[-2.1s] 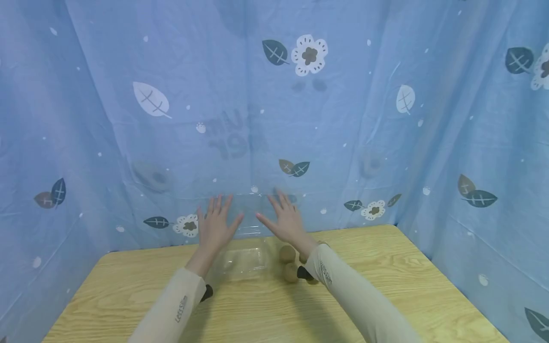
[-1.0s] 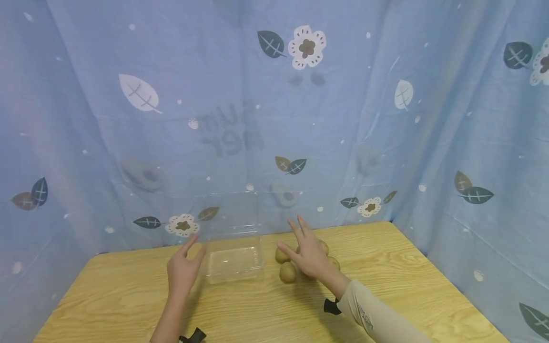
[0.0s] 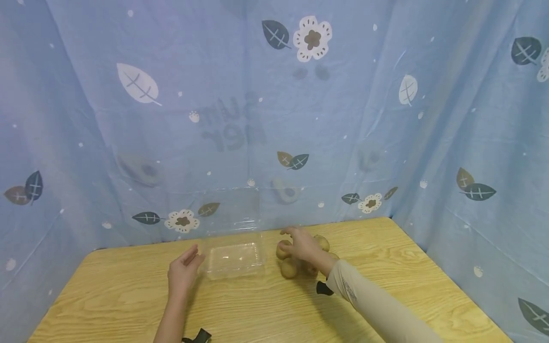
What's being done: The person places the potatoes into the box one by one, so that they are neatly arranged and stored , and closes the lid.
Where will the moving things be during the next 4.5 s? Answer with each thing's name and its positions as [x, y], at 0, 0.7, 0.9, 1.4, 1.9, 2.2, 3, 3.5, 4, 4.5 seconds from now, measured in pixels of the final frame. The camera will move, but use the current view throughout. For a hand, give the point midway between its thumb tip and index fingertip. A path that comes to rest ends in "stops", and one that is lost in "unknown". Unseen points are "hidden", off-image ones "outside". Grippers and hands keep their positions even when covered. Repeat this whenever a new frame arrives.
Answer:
round yellow potato: [283, 250] [282, 249] [281, 249] [279, 243] [264, 232] [252, 232] [228, 247] [219, 249] stops
right hand: [281, 241] [281, 249] [280, 249] [277, 244] [260, 233] [248, 234] [225, 249] [216, 251] [212, 250] [219, 240]

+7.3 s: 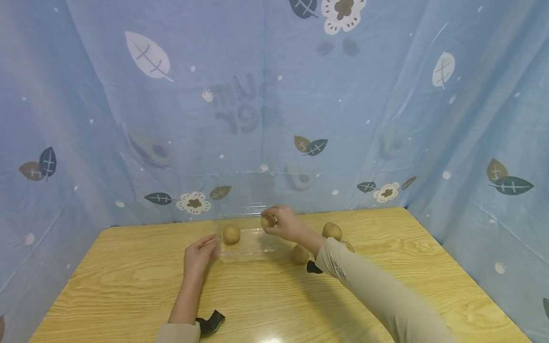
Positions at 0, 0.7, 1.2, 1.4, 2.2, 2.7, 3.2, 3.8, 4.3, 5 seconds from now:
small yellow-brown potato: [269, 222] [247, 233] stops
large yellow potato: [332, 232] [332, 232] [332, 232] [332, 232] [332, 232] [332, 232] [331, 232] [330, 231] [328, 230] [305, 220]
right hand: [264, 224] [245, 234] [239, 234] [239, 234] [248, 227] [280, 225] [319, 227] [329, 230] [326, 231] [301, 221]

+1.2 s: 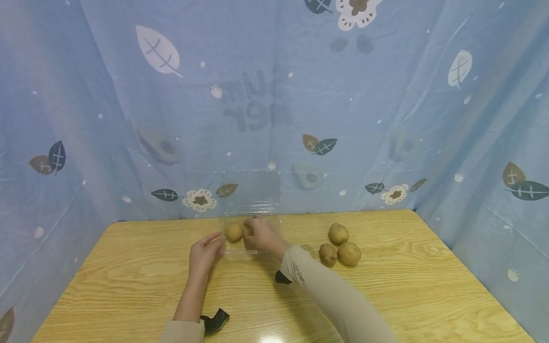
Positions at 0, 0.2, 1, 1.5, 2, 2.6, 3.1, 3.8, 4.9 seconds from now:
large yellow potato: [338, 233] [338, 233] [338, 233] [338, 233] [338, 233] [337, 233] [334, 231] [312, 221] [261, 225]
right hand: [245, 233] [245, 232] [254, 226] [287, 225] [325, 228] [335, 231] [332, 232] [308, 222] [257, 226]

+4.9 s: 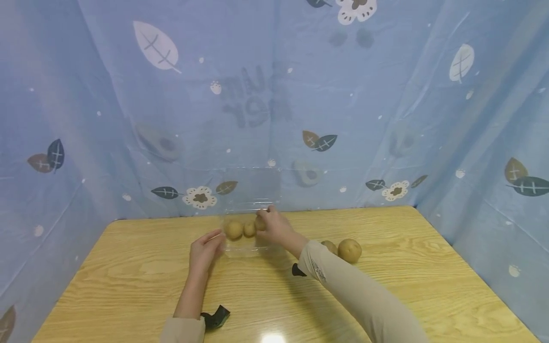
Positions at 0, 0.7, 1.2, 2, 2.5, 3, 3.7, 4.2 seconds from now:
oval yellow potato: [306, 252] [306, 252] [306, 252] [306, 252] [305, 251] [305, 244] [270, 223] [238, 232]
right hand: [257, 224] [259, 226] [269, 221] [305, 242] [304, 254] [302, 248] [266, 226] [234, 235]

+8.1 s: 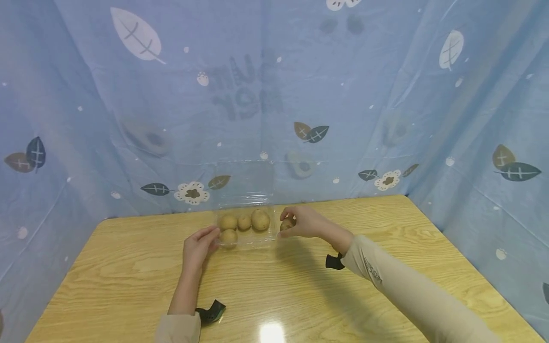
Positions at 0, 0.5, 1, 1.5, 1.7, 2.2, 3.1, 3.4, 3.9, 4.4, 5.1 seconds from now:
dark blemished potato: [287, 225] [246, 224] [242, 228] [242, 232] stops
right hand: [281, 231] [245, 227] [237, 230] [238, 236] [237, 235] [239, 233] [302, 232] [325, 231] [343, 238] [339, 242] [339, 244]

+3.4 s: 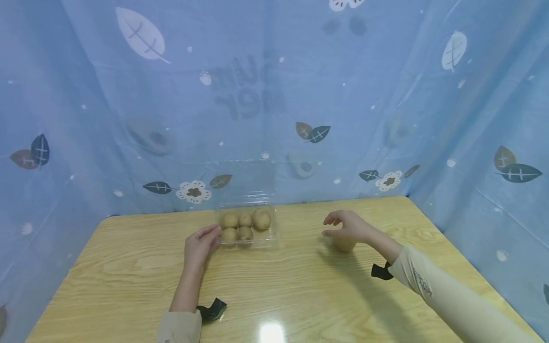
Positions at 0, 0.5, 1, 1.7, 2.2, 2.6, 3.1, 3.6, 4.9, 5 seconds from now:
large round potato: [344, 242] [344, 241] [342, 242] [341, 243] [310, 226] [274, 220] [261, 225] [258, 230] stops
right hand: [326, 231] [343, 238] [340, 241] [340, 243] [307, 229] [271, 223] [257, 228] stops

